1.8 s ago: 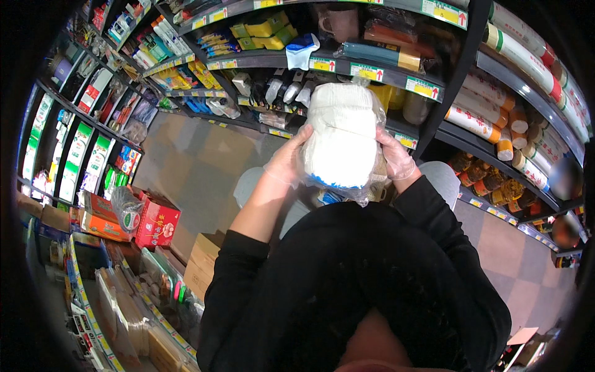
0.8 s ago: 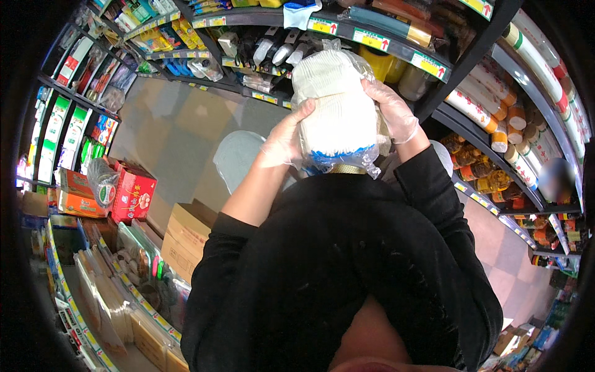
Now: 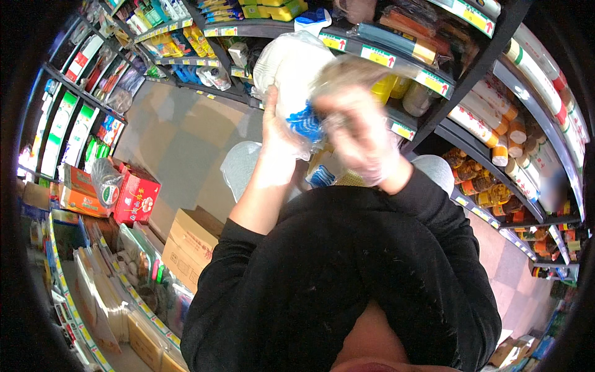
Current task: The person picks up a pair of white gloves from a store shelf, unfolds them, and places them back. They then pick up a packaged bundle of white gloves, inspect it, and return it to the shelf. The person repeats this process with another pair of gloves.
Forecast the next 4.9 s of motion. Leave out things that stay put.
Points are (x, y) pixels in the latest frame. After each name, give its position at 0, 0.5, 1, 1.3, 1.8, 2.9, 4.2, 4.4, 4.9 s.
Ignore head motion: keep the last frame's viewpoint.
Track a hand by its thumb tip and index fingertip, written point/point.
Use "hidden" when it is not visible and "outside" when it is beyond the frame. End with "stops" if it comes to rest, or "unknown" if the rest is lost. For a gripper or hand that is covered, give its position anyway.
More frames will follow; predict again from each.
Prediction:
bagged bundle of white gloves: (293, 84) (226, 102) (324, 132) (331, 138) (330, 131) (350, 177) stops
beige cleaning cloth: (346, 79) (362, 148) (370, 170) (369, 172) (366, 152) (378, 139) (334, 153) (303, 144) (291, 110)
left hand: (268, 85)/(301, 76) (199, 111)/(225, 95) (316, 127)/(325, 128) (312, 122)/(326, 130) (319, 128)/(325, 132) (358, 171)/(356, 154) (328, 152)/(326, 149) (308, 153)/(306, 151) (298, 117)/(292, 116)
right hand: (338, 123)/(325, 101) (354, 135)/(348, 131) (355, 121)/(346, 113) (349, 134)/(343, 127) (356, 128)/(353, 125) (369, 141)/(373, 134) (370, 146)/(369, 137) (386, 145)/(383, 134) (376, 141)/(374, 135)

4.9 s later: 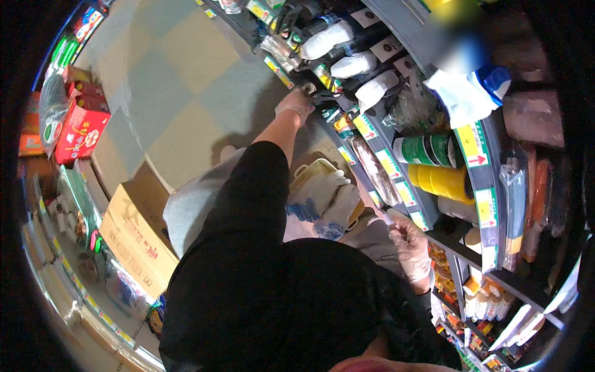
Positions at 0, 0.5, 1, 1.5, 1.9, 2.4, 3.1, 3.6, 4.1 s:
left hand: (312, 106)/(305, 97) (315, 99)/(309, 91) (324, 118)/(320, 108) (321, 110)/(316, 101) (319, 111)/(315, 103) (314, 110)/(311, 103) (311, 115)/(310, 107) (322, 117)/(324, 110) (280, 119)/(286, 116)
right hand: (391, 233)/(393, 221) (382, 240)/(380, 225) (379, 231)/(377, 224) (378, 226)/(377, 214) (377, 227)/(377, 215) (375, 226)/(375, 213) (376, 233)/(376, 219) (373, 239)/(375, 223) (376, 229)/(370, 219)

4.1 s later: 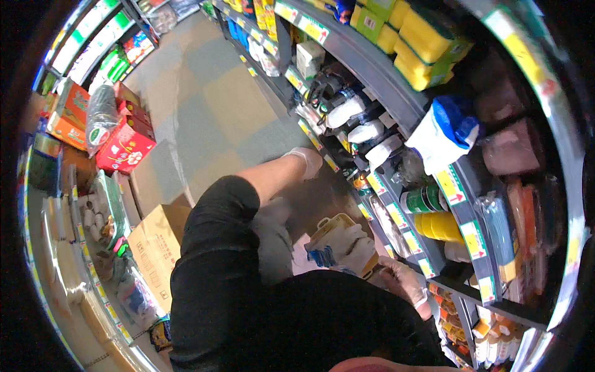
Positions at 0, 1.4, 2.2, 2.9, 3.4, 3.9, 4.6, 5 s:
beige cleaning cloth: hidden (390, 270) (379, 262) (384, 263) (384, 269) (379, 258) (382, 267) (414, 258)
left hand: (307, 176)/(311, 174) (375, 236)/(372, 235) (357, 234)/(358, 231) (371, 264)/(376, 246) (373, 263)/(369, 255) (381, 261)/(377, 248) (382, 264)/(376, 261) (370, 261)/(370, 257)
right hand: (384, 271)/(380, 262) (403, 275)/(398, 254) (403, 268)/(396, 257) (400, 253)/(394, 242) (396, 257)/(391, 248) (386, 258)/(387, 247) (399, 259)/(396, 249) (425, 253)/(422, 245)

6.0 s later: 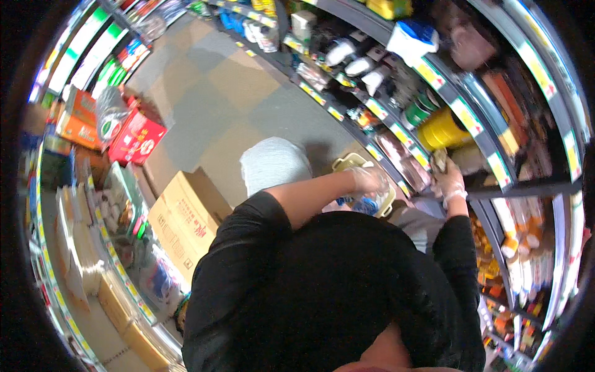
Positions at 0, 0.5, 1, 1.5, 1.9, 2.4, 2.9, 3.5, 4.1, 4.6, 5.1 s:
beige cleaning cloth: (439, 162) (439, 165) (441, 173) (439, 174) (440, 176) (440, 178) (439, 181) (438, 179) (424, 149) (433, 145) (451, 153)
yellow and blue plastic-wrapped multipack: (312, 76) (312, 76) (312, 76) (317, 81) (314, 79) (303, 76) (302, 74) (269, 98) (318, 100) (392, 145) (404, 153)
left hand: (386, 193)/(384, 189) (315, 105)/(312, 105) (306, 82)/(304, 85) (314, 75)/(315, 77) (312, 74)/(314, 76) (290, 80)/(294, 80) (297, 77)/(297, 81) (254, 108)/(255, 107) (293, 119)/(295, 105) (390, 162)/(388, 138) (385, 169)/(383, 139)
right hand: (435, 170)/(443, 157) (435, 177)/(442, 162) (435, 176)/(444, 168) (433, 176)/(441, 166) (436, 179)/(444, 168) (435, 182)/(445, 167) (436, 177)/(445, 167) (449, 173)/(452, 166) (450, 152)/(450, 142) (417, 163)/(431, 138) (464, 150)/(461, 132)

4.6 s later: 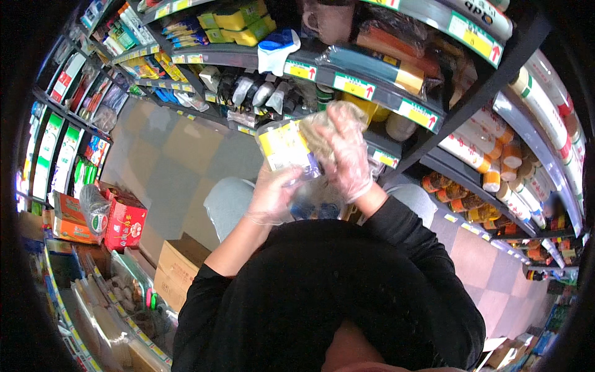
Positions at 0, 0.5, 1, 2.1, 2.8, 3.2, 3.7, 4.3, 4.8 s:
beige cleaning cloth: (327, 130) (358, 126) (328, 140) (342, 152) (356, 136) (351, 137) (359, 129) (337, 124) (342, 136)
yellow and blue plastic-wrapped multipack: (288, 151) (298, 153) (316, 174) (312, 173) (304, 149) (312, 169) (322, 169) (318, 166) (307, 149)
left hand: (296, 166)/(292, 145) (291, 174)/(284, 150) (312, 194)/(304, 161) (303, 187)/(298, 159) (247, 152)/(272, 142) (292, 148)/(296, 142) (331, 170)/(315, 148) (323, 161)/(311, 143) (294, 137)/(293, 128)
right hand: (324, 153)/(317, 125) (367, 116)/(361, 101) (329, 132)/(320, 139) (327, 137)/(316, 150) (341, 137)/(326, 123) (336, 151)/(324, 126) (377, 114)/(359, 102) (336, 130)/(329, 119) (355, 127)/(333, 115)

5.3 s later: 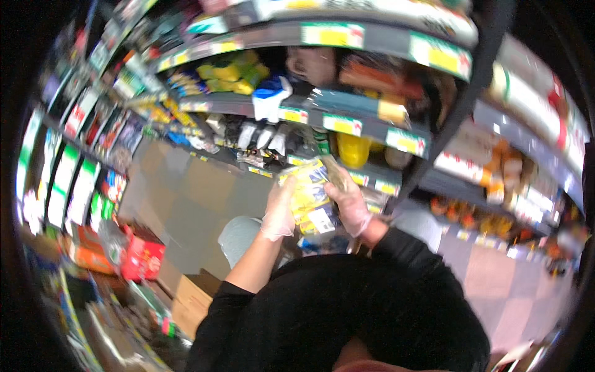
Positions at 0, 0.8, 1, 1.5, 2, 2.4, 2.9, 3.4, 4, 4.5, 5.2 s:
beige cleaning cloth: (333, 172) (316, 182) (324, 179) (336, 171) (322, 180) (323, 180) (343, 181) (327, 187) (342, 171) (331, 208) (317, 215)
yellow and blue plastic-wrapped multipack: (311, 197) (308, 190) (309, 189) (287, 188) (302, 192) (305, 195) (293, 180) (313, 198) (288, 187) (298, 189) (279, 184)
left hand: (297, 176)/(308, 170) (275, 176)/(300, 170) (274, 175)/(300, 169) (252, 177)/(276, 167) (276, 175)/(300, 169) (284, 173)/(308, 170) (283, 165)/(298, 162) (293, 177)/(320, 177) (291, 172)/(317, 169) (302, 177)/(311, 170) (263, 172)/(276, 165)
right hand: (326, 185)/(328, 160) (331, 181)/(321, 161) (320, 192)/(320, 169) (325, 179)/(324, 162) (316, 193)/(322, 172) (317, 193)/(326, 172) (344, 177)/(340, 168) (319, 200)/(323, 176) (350, 173)/(344, 153) (333, 196)/(324, 193) (313, 229)/(311, 194)

